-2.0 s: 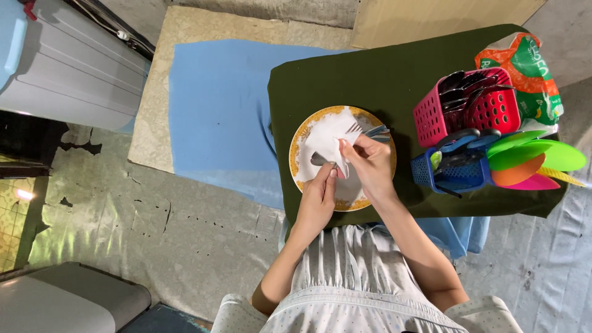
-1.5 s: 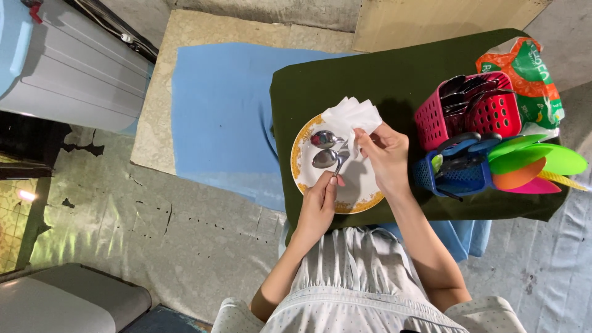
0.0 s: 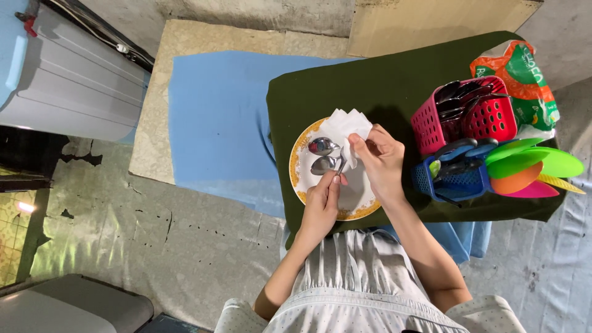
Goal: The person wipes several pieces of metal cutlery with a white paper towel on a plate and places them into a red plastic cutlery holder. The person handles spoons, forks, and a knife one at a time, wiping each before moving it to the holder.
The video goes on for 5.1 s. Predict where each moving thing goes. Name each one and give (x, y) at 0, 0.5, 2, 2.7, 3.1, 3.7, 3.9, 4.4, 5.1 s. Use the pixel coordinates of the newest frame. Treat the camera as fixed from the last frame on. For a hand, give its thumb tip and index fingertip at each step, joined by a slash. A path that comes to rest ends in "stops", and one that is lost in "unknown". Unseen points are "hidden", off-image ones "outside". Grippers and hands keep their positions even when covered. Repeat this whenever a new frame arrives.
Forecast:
white paper towel: (348, 130) (351, 127) (354, 136) (327, 169) (331, 165) (333, 160) (329, 172) (348, 150) (334, 173)
metal fork: (346, 154) (347, 152) (354, 148) (347, 138) (352, 132) (348, 140) (349, 142) (352, 145) (350, 139)
left hand: (335, 179)/(346, 187) (334, 179)/(347, 186) (331, 186)/(335, 194) (325, 180)/(329, 190) (328, 179)/(334, 187) (328, 183)/(331, 196) (324, 185)/(327, 196) (330, 186)/(333, 199) (329, 185)/(333, 195)
right hand: (349, 134)/(350, 146) (359, 137)/(355, 141) (355, 135)/(358, 146) (323, 171)/(331, 176) (332, 167)/(337, 174) (334, 159)/(336, 166) (327, 175)/(331, 180) (349, 146)/(353, 156) (332, 169)/(337, 179)

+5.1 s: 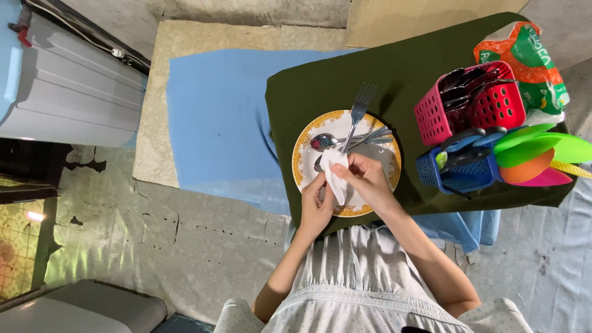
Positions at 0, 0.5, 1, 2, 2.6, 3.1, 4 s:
white paper towel: (334, 170) (341, 147) (327, 163) (341, 156) (345, 143) (347, 140) (365, 192)
metal fork: (350, 135) (347, 141) (339, 132) (352, 160) (350, 171) (343, 172) (360, 200)
left hand: (330, 182)/(334, 193) (328, 177)/(332, 191) (324, 179)/(328, 191) (339, 202)/(344, 214) (335, 212)/(341, 224) (322, 213)/(329, 224) (346, 235)/(355, 244)
right hand: (332, 166)/(338, 176) (339, 142)/(343, 154) (326, 157)/(330, 166) (350, 144)/(346, 147) (348, 134)/(347, 132) (354, 137)/(352, 134) (358, 190)/(359, 202)

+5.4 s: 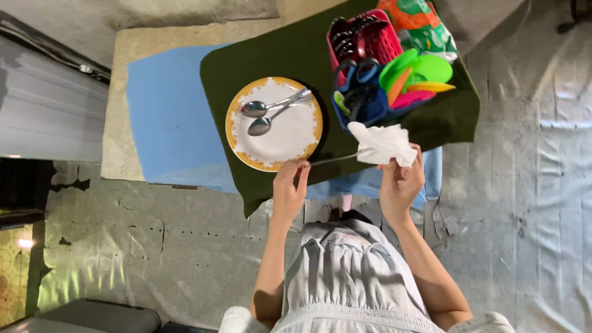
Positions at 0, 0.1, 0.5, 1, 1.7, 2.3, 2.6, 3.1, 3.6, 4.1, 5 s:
white paper towel: (383, 145) (410, 150) (451, 152) (407, 128) (376, 108) (393, 147) (374, 157) (327, 166) (297, 169) (258, 132) (250, 120)
metal fork: (352, 156) (370, 152) (410, 140) hidden hidden hidden hidden hidden hidden hidden hidden
metal spoon: (277, 113) (277, 113) (277, 113) (277, 113) (277, 113) (277, 113) (277, 113) (277, 113) (277, 113) (277, 113) (261, 119)
left hand: (307, 165)/(308, 166) (322, 155)/(322, 155) (357, 133)/(357, 132) (354, 132)/(351, 133) (353, 107)/(353, 104) (344, 134)/(344, 130) (349, 162)/(344, 146) (319, 173)/(321, 175) (269, 173)/(257, 167) (251, 126)/(245, 123) (238, 114)/(229, 114)
right hand: (392, 155)/(386, 160) (414, 152)/(405, 159) (449, 161)/(442, 176) (421, 134)/(423, 131) (399, 108)/(392, 107) (404, 158)/(416, 149) (393, 153)/(395, 153) (347, 168)/(337, 156) (311, 155)/(297, 147) (259, 121)/(254, 116) (250, 114)/(248, 112)

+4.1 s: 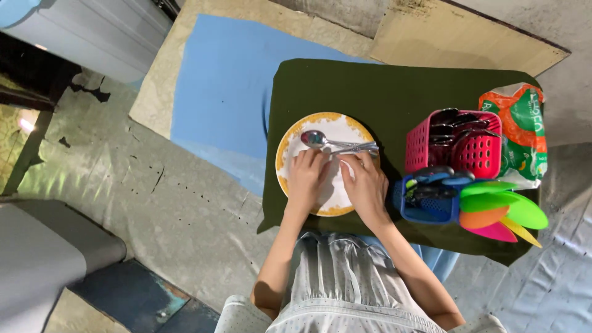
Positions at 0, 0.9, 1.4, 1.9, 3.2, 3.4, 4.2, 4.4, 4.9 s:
white paper towel: (337, 176) (336, 164) (330, 180) (349, 156) (342, 148) (337, 149) (318, 161) (335, 147) (329, 149)
metal spoon: (340, 152) (336, 153) (317, 156) (297, 154) (335, 170) (325, 170) (310, 170) (324, 170) (332, 166)
left hand: (330, 163)/(327, 159) (328, 154)/(318, 148) (316, 158)/(315, 132) (305, 159)/(301, 179) (325, 178)/(329, 188) (313, 181)/(313, 191) (298, 179)/(301, 186) (309, 184)/(315, 193) (319, 178)/(326, 190)
right hand: (342, 165)/(339, 159) (339, 157)/(338, 156) (319, 169)/(318, 165) (364, 152)/(361, 148) (343, 155)/(339, 164) (341, 161)/(341, 163) (339, 165)/(330, 162) (344, 156)/(345, 171) (336, 158)/(327, 179)

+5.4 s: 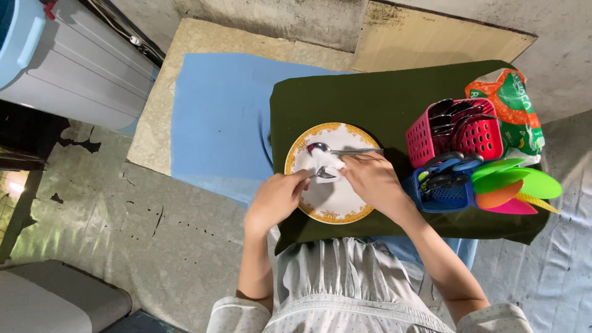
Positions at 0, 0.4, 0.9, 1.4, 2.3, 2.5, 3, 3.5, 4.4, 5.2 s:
white paper towel: (326, 163) (321, 172) (356, 144) (338, 149) (324, 163) (329, 163) (341, 146) (333, 153) (367, 170) (457, 216)
metal spoon: (314, 174) (311, 176) (347, 176) (347, 164) (347, 149) (353, 144) (354, 148) (351, 144) (364, 185) (417, 243)
left hand: (304, 183)/(306, 191) (305, 189)/(306, 193) (344, 184)/(354, 194) (341, 173)/(351, 185) (325, 184)/(328, 196) (330, 183)/(331, 195) (328, 183)/(333, 194) (325, 182)/(329, 194) (336, 216)/(340, 228) (382, 260)/(382, 266)
right hand: (341, 168)/(341, 163) (340, 174)/(327, 168) (371, 154)/(360, 176) (341, 158)/(341, 174) (317, 174)/(327, 177) (325, 174)/(328, 179) (340, 152)/(344, 161) (331, 159)/(333, 168) (368, 175)/(370, 179) (460, 224)/(457, 229)

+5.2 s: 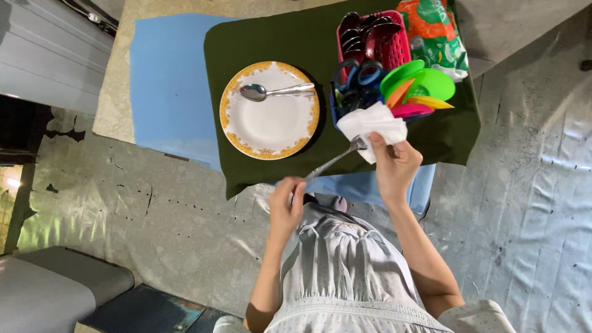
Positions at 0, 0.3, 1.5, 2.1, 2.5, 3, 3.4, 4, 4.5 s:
white paper towel: (372, 127) (423, 135) (355, 115) (350, 151) (309, 152) (271, 128) (267, 97) (270, 99) (253, 98)
metal spoon: (336, 159) (375, 137) hidden hidden hidden hidden hidden hidden hidden
metal spoon: (277, 92) (277, 92) (277, 92) (277, 92) (277, 92) (277, 92) (277, 92) (270, 106) (251, 94)
left hand: (304, 181)/(306, 187) (329, 137)/(326, 139) (330, 130)/(331, 124) (335, 160)/(323, 139) (303, 154)/(289, 144) (243, 108)/(239, 99) (250, 97)/(248, 90) (251, 95)/(250, 89) (221, 76)/(206, 60)
right hand: (374, 134)/(375, 140) (429, 146)/(419, 163) (380, 122)/(366, 114) (367, 161)/(369, 152) (313, 173)/(331, 131) (280, 116)/(270, 112) (272, 101)/(262, 87) (278, 104)/(273, 93) (256, 96)/(256, 90)

